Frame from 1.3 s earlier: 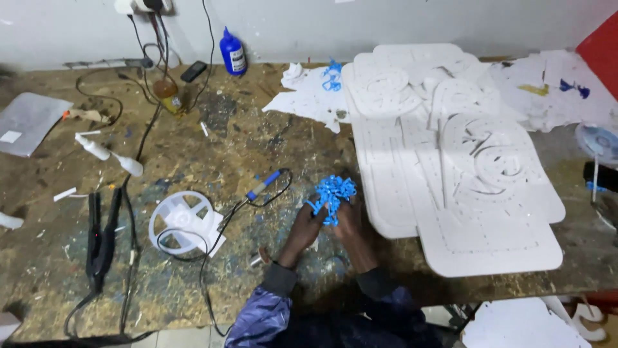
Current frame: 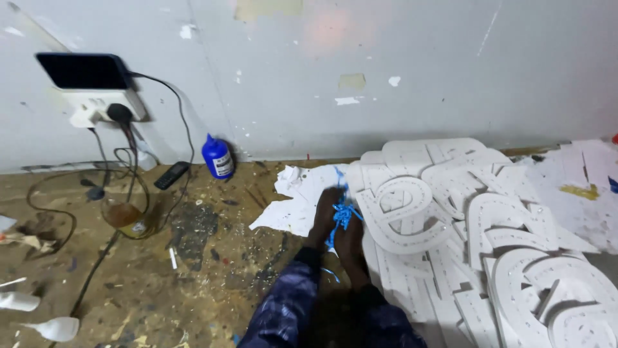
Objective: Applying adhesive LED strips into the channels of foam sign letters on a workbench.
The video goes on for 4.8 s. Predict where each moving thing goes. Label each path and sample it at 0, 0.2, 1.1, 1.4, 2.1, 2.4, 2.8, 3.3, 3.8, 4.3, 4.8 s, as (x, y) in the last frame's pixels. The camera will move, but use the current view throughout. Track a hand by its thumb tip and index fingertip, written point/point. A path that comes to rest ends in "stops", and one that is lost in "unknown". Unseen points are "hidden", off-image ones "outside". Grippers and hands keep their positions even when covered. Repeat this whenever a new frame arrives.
bunch of blue tape backing strips: (343, 214) (337, 210) (324, 337) (317, 327) outside outside outside outside outside outside outside
left hand: (348, 198)/(349, 183) (331, 224)/(336, 210) outside outside outside outside outside outside outside outside outside
right hand: (342, 221)/(346, 203) (334, 215)/(342, 199) outside outside outside outside outside outside outside outside outside

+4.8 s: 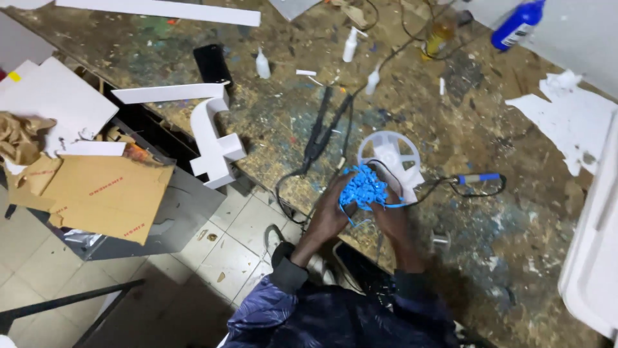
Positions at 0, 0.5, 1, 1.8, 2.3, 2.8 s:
bunch of blue tape backing strips: (364, 189) (247, 140) (108, 179) stops
white plastic LED strip reel: (388, 160) (388, 160) (388, 160) (388, 160) (381, 163) (370, 128)
left hand: (357, 201)/(356, 171) (186, 136)/(165, 102) (7, 125)/outside (319, 150)/(329, 144) (366, 169)/(369, 145) (323, 144)/(323, 133)
right hand: (365, 196)/(367, 180) (221, 136)/(224, 117) (111, 113)/(112, 115) (339, 152)/(336, 144) (409, 168)/(422, 162) (369, 155)/(369, 149)

